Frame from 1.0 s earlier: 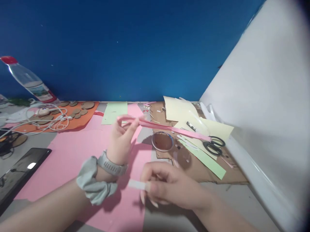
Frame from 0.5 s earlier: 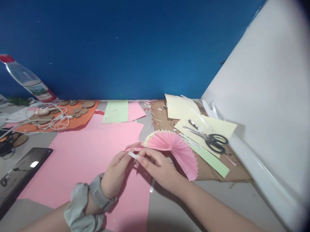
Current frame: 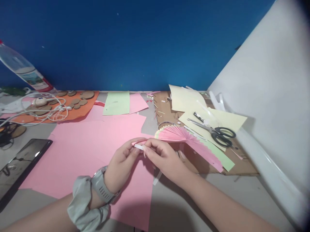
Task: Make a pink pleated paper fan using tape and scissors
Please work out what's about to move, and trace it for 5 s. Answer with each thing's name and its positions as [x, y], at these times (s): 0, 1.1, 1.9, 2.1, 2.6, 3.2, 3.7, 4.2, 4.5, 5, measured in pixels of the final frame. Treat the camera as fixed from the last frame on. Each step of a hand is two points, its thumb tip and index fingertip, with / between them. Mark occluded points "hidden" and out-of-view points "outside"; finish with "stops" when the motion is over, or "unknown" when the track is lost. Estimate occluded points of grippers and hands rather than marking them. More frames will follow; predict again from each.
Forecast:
pink pleated paper fan: [184, 139] [184, 142] [179, 144] [181, 144] [176, 144] [178, 144] [177, 143] [177, 143] [177, 143] [181, 143]
white tape strip: [140, 147] [142, 150] [142, 150] [141, 154] [130, 172] [137, 147] [138, 145] [139, 144] [138, 144] [143, 144]
left hand: [141, 145]/[147, 140] [144, 148]/[148, 142] [139, 144]/[147, 143] [136, 140]/[144, 140] [131, 135]/[138, 136] [132, 138]/[143, 139] [133, 139]/[144, 141] [142, 147]/[147, 141] [142, 145]/[148, 142] [140, 143]/[147, 140]
right hand: [143, 147]/[149, 156] [146, 149]/[152, 159] [146, 148]/[150, 158] [146, 153]/[151, 162] [136, 178]/[135, 185] [142, 146]/[143, 156] [142, 143]/[141, 153] [145, 142]/[141, 152] [145, 143]/[142, 153] [147, 145]/[147, 150]

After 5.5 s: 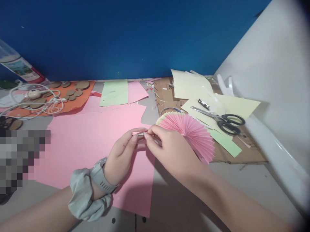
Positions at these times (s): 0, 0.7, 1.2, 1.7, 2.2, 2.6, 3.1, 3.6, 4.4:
pink pleated paper fan: [184, 131] [179, 131] [174, 127] [174, 126] [174, 126] [174, 126] [174, 124] [174, 125] [170, 124]
left hand: [139, 134]/[147, 130] [140, 133]/[144, 131] [134, 131]/[142, 128] [134, 129]/[139, 126] [134, 126]/[139, 126] [135, 125]/[140, 125] [136, 126]/[140, 126] [135, 124]/[140, 127] [140, 130]/[140, 132]
right hand: [147, 135]/[148, 141] [145, 138]/[144, 142] [146, 138]/[137, 132] [145, 138]/[141, 133] [151, 131]/[160, 140] [151, 130]/[159, 139] [151, 130]/[157, 136] [151, 132]/[156, 136] [150, 134]/[154, 139]

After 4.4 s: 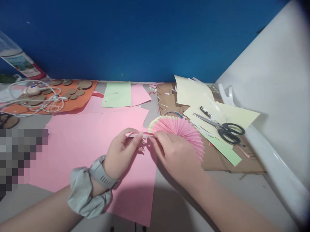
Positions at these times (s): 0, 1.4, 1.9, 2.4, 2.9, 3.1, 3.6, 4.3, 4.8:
pink pleated paper fan: [174, 130] [170, 123] [170, 124] [170, 123] [169, 123] [168, 123] [173, 128] [173, 123] [171, 122]
left hand: [144, 134]/[144, 136] [138, 128]/[136, 134] [135, 128]/[134, 135] [136, 129]/[135, 137] [134, 127]/[133, 132] [130, 125]/[135, 123] [146, 133]/[152, 135] [141, 132]/[148, 134] [139, 131]/[149, 133]
right hand: [153, 139]/[157, 144] [163, 132]/[168, 141] [161, 134]/[164, 141] [164, 132]/[167, 141] [163, 133]/[167, 140] [161, 135]/[164, 143] [155, 140]/[162, 148] [156, 135]/[159, 143] [156, 136]/[160, 144]

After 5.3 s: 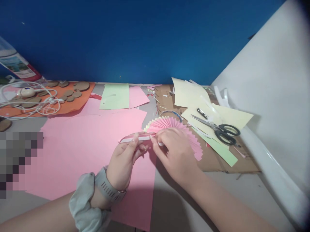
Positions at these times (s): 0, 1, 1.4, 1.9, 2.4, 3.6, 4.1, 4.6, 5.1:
pink pleated paper fan: [169, 126] [169, 129] [162, 126] [162, 127] stops
white tape strip: [140, 139] [137, 143] [137, 136] [136, 136] [135, 137] [134, 136] [134, 137] [135, 147] [133, 145]
left hand: [138, 135]/[147, 135] [148, 141]/[147, 135] [141, 135]/[143, 133] [142, 135]/[143, 133] [142, 136]/[144, 135] [142, 132]/[146, 136] [142, 133]/[146, 138] [149, 141]/[155, 137] [147, 138]/[157, 136]
right hand: [155, 139]/[160, 147] [154, 143]/[156, 149] [157, 136]/[161, 142] [156, 136]/[163, 144] [157, 136]/[161, 143] [158, 137]/[162, 146] [156, 138]/[161, 147] [154, 144]/[157, 153] [156, 141]/[156, 147]

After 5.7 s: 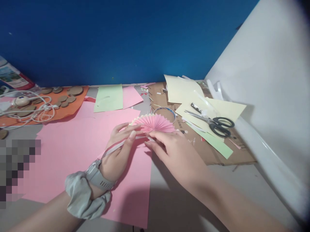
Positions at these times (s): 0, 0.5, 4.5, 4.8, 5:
pink pleated paper fan: [153, 125] [152, 124] [156, 101] stops
white tape strip: [125, 143] [132, 138] [132, 134] stops
right hand: [150, 141]/[145, 138] [155, 139]/[151, 135] [140, 118]/[142, 131] [145, 115]/[145, 127] [146, 114]/[147, 126]

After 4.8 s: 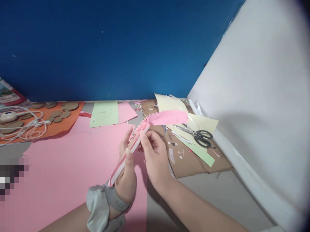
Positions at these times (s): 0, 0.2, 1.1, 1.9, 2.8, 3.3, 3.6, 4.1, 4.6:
pink pleated paper fan: [151, 122] [151, 123] [153, 124] [142, 142] [138, 145] [136, 148] [136, 149] [139, 152] [159, 135]
white tape strip: [132, 150] [133, 150] [139, 152] [155, 177] [156, 180] [158, 188] [156, 192] [153, 194] [153, 167]
left hand: [128, 148]/[132, 131] [129, 148]/[133, 131] [141, 152]/[140, 132] [133, 147]/[135, 159] [132, 155]/[133, 155] [129, 154]/[131, 155] [129, 156]/[132, 157] [134, 164]/[139, 164] [134, 162]/[147, 160]
right hand: [142, 132]/[142, 143] [143, 131]/[144, 142] [154, 127]/[150, 139] [144, 156]/[144, 161] [141, 155]/[145, 163] [141, 158]/[145, 167] [139, 161]/[145, 167] [143, 159]/[146, 165] [156, 146]/[157, 153]

